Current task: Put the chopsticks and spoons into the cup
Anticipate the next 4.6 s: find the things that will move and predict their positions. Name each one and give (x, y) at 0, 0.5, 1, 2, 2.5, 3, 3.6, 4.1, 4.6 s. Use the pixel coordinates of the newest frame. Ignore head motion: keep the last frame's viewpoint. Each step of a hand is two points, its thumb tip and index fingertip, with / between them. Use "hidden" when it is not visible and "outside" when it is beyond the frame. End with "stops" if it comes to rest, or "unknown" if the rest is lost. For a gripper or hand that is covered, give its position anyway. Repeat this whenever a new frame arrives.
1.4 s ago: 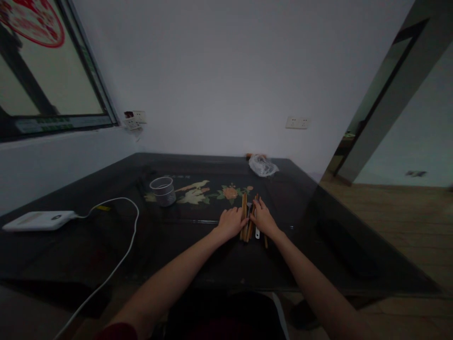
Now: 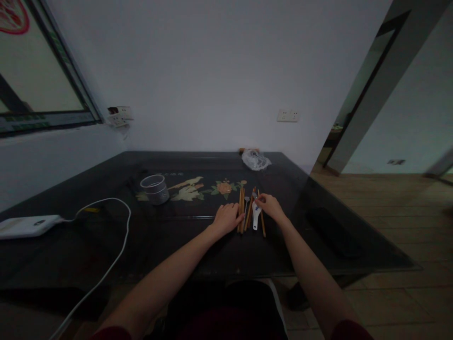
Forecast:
grey cup: (155, 190) (155, 190) (155, 190) (155, 190) (157, 189) (187, 190) (223, 193) (223, 196) (223, 199)
left hand: (244, 214)/(238, 213) (244, 214)/(239, 213) (235, 204)/(235, 205) (138, 189)/(141, 187) (150, 187)/(156, 186) (180, 194)/(182, 187) (217, 202)/(217, 190) (224, 209)/(218, 193) (225, 213)/(221, 193)
right hand: (256, 201)/(257, 202) (256, 199)/(257, 202) (259, 196)/(259, 200) (170, 204)/(173, 192) (160, 204)/(164, 186) unknown

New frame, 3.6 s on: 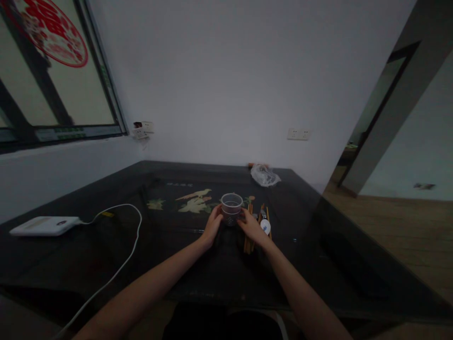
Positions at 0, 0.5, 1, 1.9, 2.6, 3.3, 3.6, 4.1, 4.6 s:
left hand: (225, 216)/(225, 204) (231, 224)/(226, 207) (232, 229)/(230, 207) (233, 231)/(230, 208) (233, 231)/(231, 207) (232, 230)/(230, 209) (232, 230)/(230, 208) (234, 236)/(232, 242) (245, 258)/(253, 241)
right hand: (238, 220)/(236, 208) (239, 223)/(239, 211) (239, 227)/(239, 212) (240, 228)/(238, 216) (251, 216)/(246, 210) (252, 219)/(251, 220) (248, 220)/(250, 219) (250, 217)/(253, 218) (251, 219)/(253, 220)

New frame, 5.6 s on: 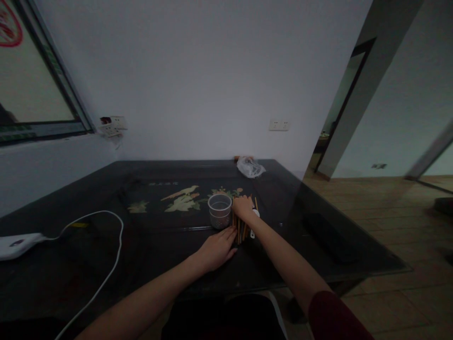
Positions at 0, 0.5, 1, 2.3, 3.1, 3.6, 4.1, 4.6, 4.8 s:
bunch of wooden chopsticks: (236, 219) (235, 219) (235, 219) (246, 193) (220, 211) stops
left hand: (235, 249)/(239, 232) (235, 250)/(241, 234) (235, 250)/(242, 237) (231, 237)/(238, 235) (225, 217)/(225, 213) (225, 218)/(227, 215) (224, 219)/(226, 215) (218, 214)/(219, 212) (211, 204)/(208, 194)
right hand: (232, 206)/(236, 204) (234, 202)/(235, 203) (233, 200)/(233, 201) (239, 189)/(240, 192) (219, 204)/(219, 206) (221, 207)/(220, 205) stops

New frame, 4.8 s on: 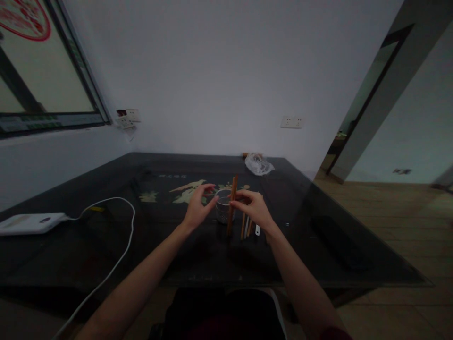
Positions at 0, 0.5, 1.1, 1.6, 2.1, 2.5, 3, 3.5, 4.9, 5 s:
bunch of wooden chopsticks: (232, 206) (233, 205) (244, 188) (231, 177) (226, 184) stops
left hand: (218, 198)/(216, 188) (225, 219)/(222, 191) (227, 219)/(224, 197) stops
right hand: (229, 202)/(228, 197) (230, 201)/(230, 199) (245, 184)/(244, 183) (229, 173)/(231, 173) (225, 183)/(226, 183) stops

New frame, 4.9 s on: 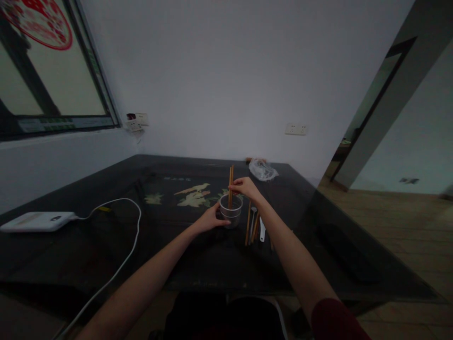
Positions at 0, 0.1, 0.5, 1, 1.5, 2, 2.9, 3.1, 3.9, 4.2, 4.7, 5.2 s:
wooden chopstick: (272, 230) (272, 230) (272, 230) (272, 230) (272, 230) (272, 230) (272, 230) (272, 230) (276, 227) (276, 227) (282, 230) (278, 224)
wooden chopstick: (248, 223) (248, 223) (248, 223) (248, 223) (248, 223) (248, 223) (248, 223) (248, 223) (249, 215) (249, 216) (248, 215) (250, 212)
left hand: (230, 224)/(229, 202) (231, 224)/(229, 202) (230, 224)/(229, 204) (230, 223)/(229, 202) (229, 222)/(227, 204) (230, 222)/(228, 203) (210, 190)/(211, 188) (222, 204)/(224, 204) (250, 231)/(245, 232) (250, 231)/(244, 232) (249, 232)/(241, 234) (248, 227)/(243, 231)
right hand: (229, 188)/(230, 189) (228, 188)/(230, 189) (229, 186)/(230, 188) (236, 184)/(235, 185) (269, 196)/(266, 200) (269, 201)/(266, 206) (267, 210)/(270, 212) (267, 211)/(270, 212) (270, 213)/(274, 211) (271, 213)/(274, 211) (275, 214)/(277, 213) (265, 203)/(268, 206)

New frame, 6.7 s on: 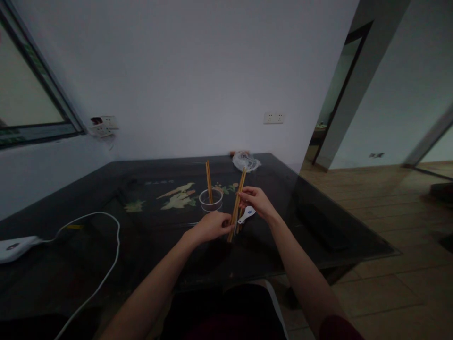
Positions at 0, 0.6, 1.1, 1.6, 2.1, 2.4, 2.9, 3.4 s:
wooden chopstick: (238, 205) (232, 203) (226, 206) (225, 205) (220, 203) (195, 173) (197, 172) (203, 176)
wooden chopstick: (236, 204) (230, 203) (224, 206) (223, 205) (218, 203) (194, 174) (196, 172) (202, 177)
left hand: (234, 227)/(228, 231) (228, 224)/(221, 227) (224, 197)/(223, 193) (225, 198)/(224, 196) (216, 194)/(215, 193) (191, 165)/(189, 163) (194, 161)/(193, 160) (203, 169)/(202, 169)
right hand: (238, 195)/(238, 195) (230, 200)/(232, 199) (223, 204)/(224, 205) (222, 205)/(222, 206) (227, 196)/(224, 197) (227, 194)/(227, 190) (218, 210)/(223, 191) (214, 216)/(215, 191)

